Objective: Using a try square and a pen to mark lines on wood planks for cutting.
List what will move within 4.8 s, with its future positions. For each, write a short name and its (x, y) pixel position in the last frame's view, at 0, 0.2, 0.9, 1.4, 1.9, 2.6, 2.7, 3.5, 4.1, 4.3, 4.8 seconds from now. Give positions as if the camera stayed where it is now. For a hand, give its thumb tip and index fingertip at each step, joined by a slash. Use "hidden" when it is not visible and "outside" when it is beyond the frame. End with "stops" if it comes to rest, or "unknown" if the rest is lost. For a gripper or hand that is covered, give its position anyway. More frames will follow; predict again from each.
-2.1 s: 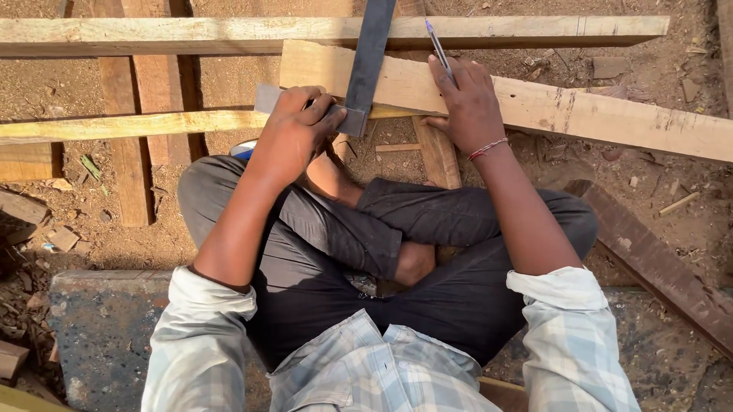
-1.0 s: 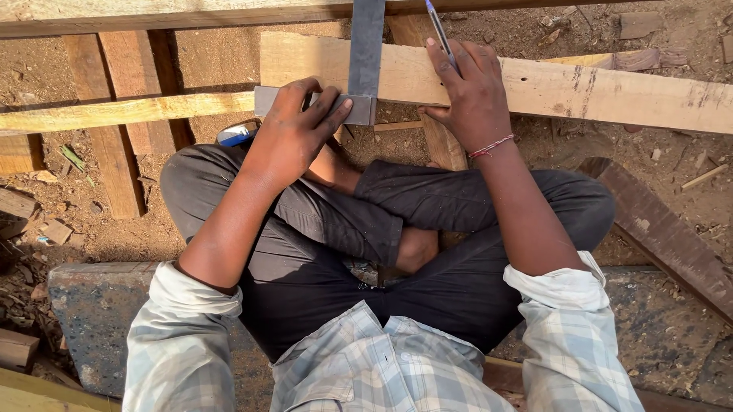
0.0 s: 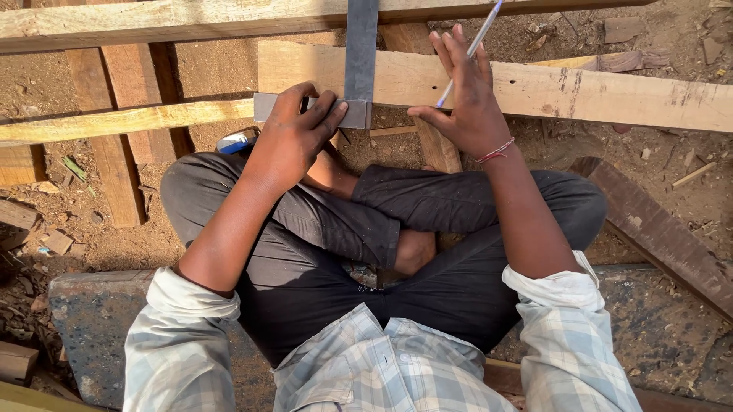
metal try square: (359, 84) (355, 84) (339, 84) (341, 83) (345, 79) (360, 82) (361, 82) (369, 83) (366, 82) (362, 82) (357, 80)
blue ballpoint pen: (470, 53) (454, 63) (408, 74) (421, 109) (422, 119) (449, 62) (448, 62) (448, 63) (428, 81) (411, 78) (414, 71)
right hand: (406, 116)/(441, 37) (438, 76)/(440, 31) (403, 65)/(394, 57) (416, 100)/(402, 95) (416, 112)/(404, 110) (441, 67)/(442, 43) (441, 67)/(442, 43) (441, 67)/(442, 45) (424, 75)/(418, 62) (404, 75)/(400, 63) (401, 65)/(399, 56)

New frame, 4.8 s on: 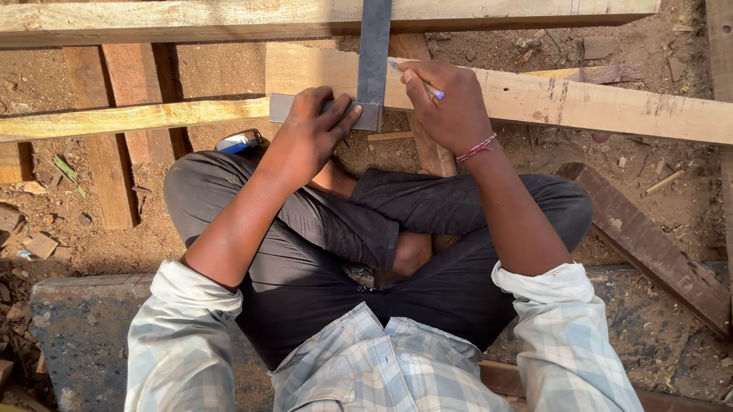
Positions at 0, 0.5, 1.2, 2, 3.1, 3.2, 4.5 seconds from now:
metal try square: (371, 85) (319, 77) (175, 33) (120, 38) outside outside (156, 17)
blue ballpoint pen: (417, 80) (457, 129) hidden hidden (159, 276) (211, 229) (336, 56)
pale plank with nail holes: (521, 98) (521, 98) (535, 94) (603, 119) outside outside hidden
long yellow plank with brown ends: (133, 118) (133, 118) (133, 118) (133, 118) (133, 118) (133, 118) (298, 74)
left hand: (335, 134)/(358, 105) (309, 137)/(315, 96) (224, 99)/(219, 75) (285, 123)/(262, 52) outside outside (241, 84)/(205, 68)
right hand: (406, 74)/(403, 66) (453, 118)/(442, 111) (664, 94)/(680, 106) (623, 103)/(616, 96) (188, 336)/(111, 289) (220, 292)/(180, 242) (329, 119)/(313, 68)

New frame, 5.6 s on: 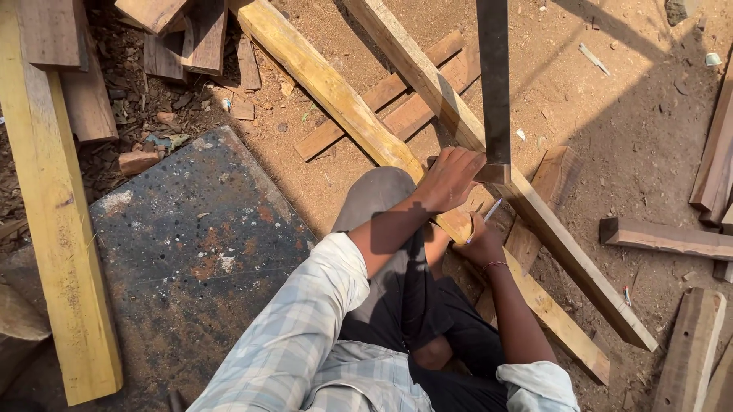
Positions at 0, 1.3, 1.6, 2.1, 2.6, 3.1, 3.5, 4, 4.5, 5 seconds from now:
metal try square: (496, 120) (402, 106) (401, 87) (396, 82) (458, 54) outside (408, 8) (430, 86) (586, 185) (595, 284)
blue ballpoint pen: (489, 213) (575, 288) (717, 310) hidden hidden hidden hidden hidden (540, 272) (559, 318)
long yellow plank with brown ends: (424, 183) (514, 190) (674, 226) (675, 183) (677, 123) (468, 115) (437, 130) (424, 130) (478, 185) (448, 170)
left hand: (472, 182)/(486, 155) (450, 168)/(444, 150) (445, 155)/(439, 137) (448, 147)/(436, 131) (485, 136)/(453, 78) (442, 84)/(406, 3) (410, 89)/(378, 25) (392, 131)/(379, 119) (476, 200)/(497, 183) (508, 289)/(541, 268)
right hand: (454, 245)/(469, 212) (548, 293)/(548, 274) (645, 317)/(681, 284) unknown

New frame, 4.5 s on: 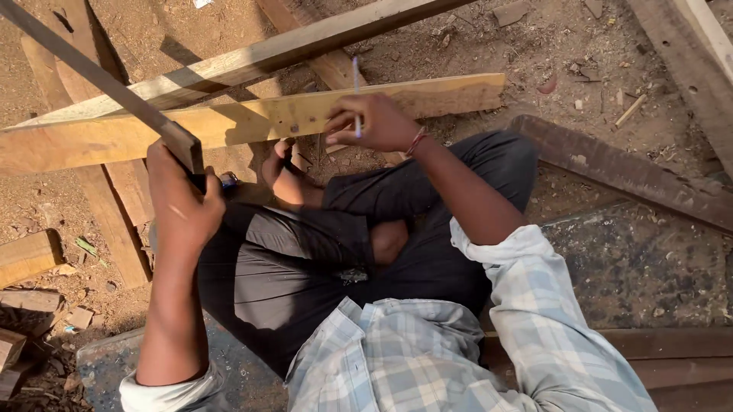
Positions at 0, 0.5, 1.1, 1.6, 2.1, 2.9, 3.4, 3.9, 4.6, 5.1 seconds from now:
metal try square: (137, 109) (329, 92) (298, 99) (314, 106) (358, 113) (316, 79) (336, 35) (357, 16) (367, 25) (366, 19)
blue ballpoint pen: (356, 97) (455, 60) (430, 28) (414, 45) hidden hidden (435, 15) outside outside outside
long yellow plank with brown ends: (229, 124) (221, 129) (211, 123) (212, 126) (216, 136) (214, 79) (223, 77) (261, 52) (270, 56) (270, 56)
left hand: (211, 171)/(186, 148) (343, 162)/(327, 120) (328, 168)/(303, 127) (322, 166)/(309, 120) (343, 155)/(359, 131) (310, 140)/(324, 106) (337, 82)/(343, 41) (335, 57)/(362, 22) (351, 61)/(367, 34) (349, 59)/(366, 30)
right hand: (331, 144)/(330, 121) (470, 115)/(455, 73) (459, 102)/(430, 60) (443, 108)/(413, 72) (425, 110)/(404, 69) (447, 27)/(431, 5) (424, 30)/outside outside outside outside

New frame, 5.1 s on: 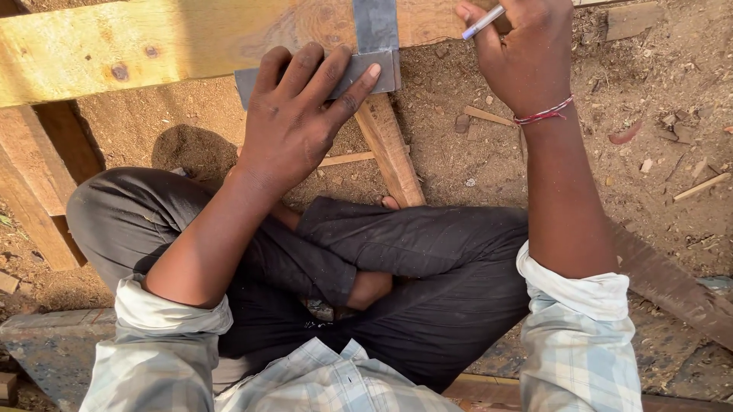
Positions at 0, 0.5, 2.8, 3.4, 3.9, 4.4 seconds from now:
metal try square: (376, 46) (376, 50) (382, 46) (387, 49) stops
blue ballpoint pen: (483, 22) (477, 29) hidden hidden (511, 24) (467, 52)

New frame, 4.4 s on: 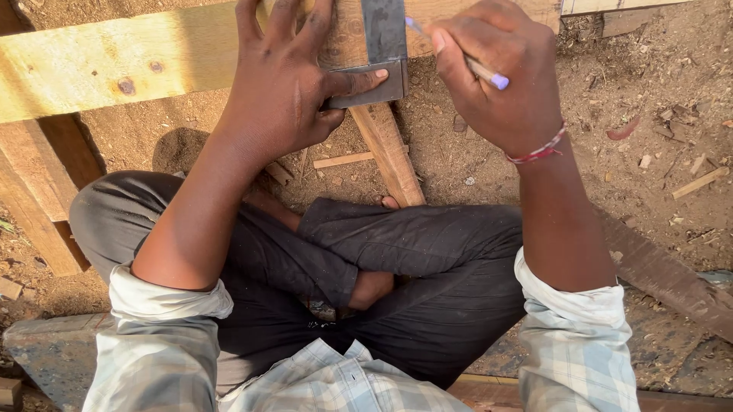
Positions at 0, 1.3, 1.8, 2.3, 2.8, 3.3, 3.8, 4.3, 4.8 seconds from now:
metal try square: (386, 55) outside outside (44, 58) (96, 69) (37, 79) (46, 123) (216, 46) (269, 45)
blue ballpoint pen: (458, 55) (419, 12) (121, 16) outside (514, 95) (454, 82) (561, 6) outside (541, 16)
long yellow plank with brown ends: (212, 48) (149, 66) (40, 95) (467, 52) (474, 65) (516, 70) (490, 12) outside outside
left hand: (336, 107)/(371, 77) (10, 65)/(68, 67) outside/(27, 110) (22, 138)/(75, 128) (90, 124)/(126, 119) (68, 127)/(108, 104) (80, 134)/outside (175, 101)/(190, 48) (227, 97)/(256, 60)
right hand: (448, 44)/(441, 45) (357, 66)/outside (182, 109)/(141, 52) (646, 47)/outside (479, 127)/(514, 90) (458, 85)/(449, 78) (561, 9)/outside (560, 17)/outside (555, 21)/outside

